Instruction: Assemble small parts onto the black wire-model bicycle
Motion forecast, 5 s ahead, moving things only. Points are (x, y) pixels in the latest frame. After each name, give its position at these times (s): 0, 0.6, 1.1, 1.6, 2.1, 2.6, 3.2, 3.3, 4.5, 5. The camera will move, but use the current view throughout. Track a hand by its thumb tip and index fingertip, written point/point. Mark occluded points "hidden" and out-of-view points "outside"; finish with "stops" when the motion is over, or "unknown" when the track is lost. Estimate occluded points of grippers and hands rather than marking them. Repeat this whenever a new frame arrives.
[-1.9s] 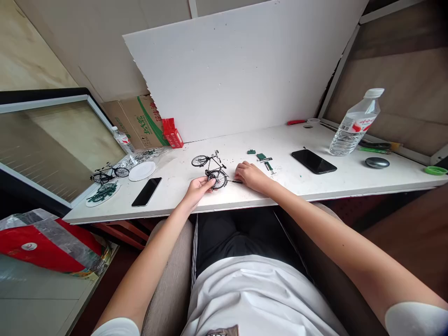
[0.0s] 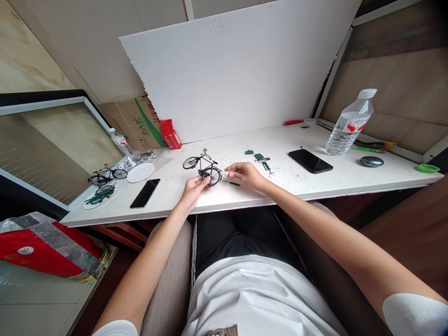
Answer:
left hand: (211, 178)/(212, 177) (212, 178)/(210, 177) (213, 179)/(210, 178) (213, 179)/(210, 178) (213, 179)/(210, 179) (214, 180)/(211, 178) (214, 180)/(211, 177) (215, 181)/(212, 177) (216, 182)/(212, 176) (218, 184)/(212, 177)
right hand: (227, 174)/(225, 172) (227, 171)/(229, 170) (230, 171)/(231, 159) (228, 174)/(233, 158) (228, 174)/(233, 158) (227, 174)/(232, 159) (224, 178)/(226, 168) (224, 179)/(225, 167) (223, 178)/(224, 170) (222, 181)/(224, 171)

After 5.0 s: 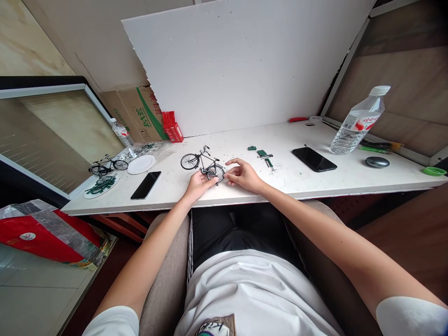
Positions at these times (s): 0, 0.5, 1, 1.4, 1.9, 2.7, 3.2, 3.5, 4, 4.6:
right hand: (224, 176)/(226, 166) (224, 174)/(227, 169) (226, 171)/(227, 165) (228, 170)/(228, 167) (225, 174)/(224, 165) (225, 177)/(222, 165) (226, 180)/(221, 166) (223, 175)/(226, 174) (225, 183)/(220, 183) (221, 180)/(220, 181)

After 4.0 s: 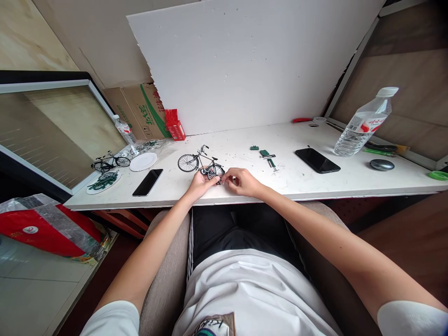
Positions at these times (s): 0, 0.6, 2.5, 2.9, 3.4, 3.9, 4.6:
right hand: (228, 182)/(222, 182) (224, 179)/(223, 180) (228, 168)/(229, 172) (231, 167)/(229, 170) (218, 171)/(218, 172) stops

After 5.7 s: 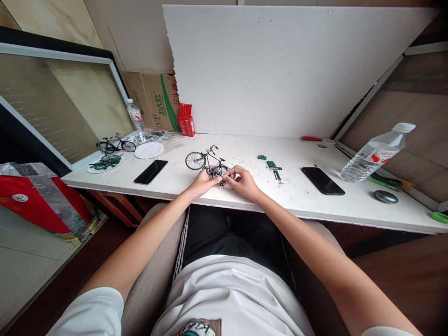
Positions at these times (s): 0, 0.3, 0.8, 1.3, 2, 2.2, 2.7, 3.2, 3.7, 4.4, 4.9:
small black screwdriver: (239, 186) (239, 186) (239, 186) (239, 186) (239, 186) (239, 186) (239, 186) (238, 186) (230, 172) stops
right hand: (223, 176)/(223, 177) (224, 176)/(224, 177) (224, 176)/(224, 177) (225, 174)/(225, 177) (224, 176)/(224, 178) (224, 176)/(224, 177) (228, 172)/(229, 177) (240, 186)/(240, 186) (237, 170)/(231, 171) stops

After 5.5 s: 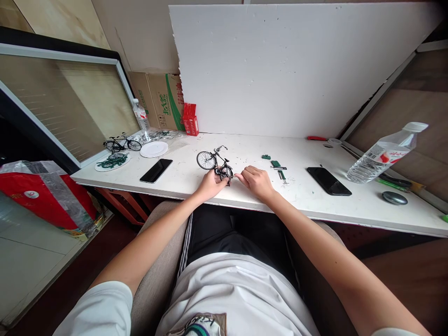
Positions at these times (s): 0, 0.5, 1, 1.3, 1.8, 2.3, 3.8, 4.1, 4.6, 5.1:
right hand: (236, 175)/(243, 181) (236, 175)/(241, 180) (235, 177)/(237, 176) (235, 177)/(239, 178) (235, 177)/(237, 177) (234, 175)/(239, 177) (232, 174)/(233, 184) (231, 173)/(235, 182) (234, 174)/(234, 177) (230, 175)/(230, 183)

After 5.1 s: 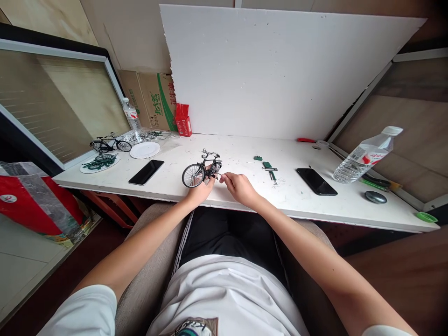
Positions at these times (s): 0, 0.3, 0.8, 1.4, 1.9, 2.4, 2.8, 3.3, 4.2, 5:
black wire-model bicycle: (203, 169) (205, 174) (203, 166) (207, 172) (202, 160) (207, 165) (218, 160) (211, 163) stops
small black screwdriver: (221, 175) (220, 175) (221, 173) (221, 173) (244, 162) (240, 167) (248, 164) (221, 178) (249, 160) (238, 170)
left hand: (216, 173)/(218, 165) (216, 174)/(219, 163) (218, 173)/(220, 164) (216, 174)/(219, 169) (221, 173)/(218, 168) (223, 180)/(222, 173) (222, 178)/(221, 174) (221, 167)/(221, 172) stops
right hand: (221, 176)/(222, 184) (222, 172)/(221, 179) (224, 178)/(225, 179) (223, 172)/(221, 179) (231, 162)/(241, 170) (224, 173)/(239, 174) (229, 169)/(245, 172) (222, 179)/(229, 184) (249, 169)/(250, 168) (239, 174)/(242, 173)

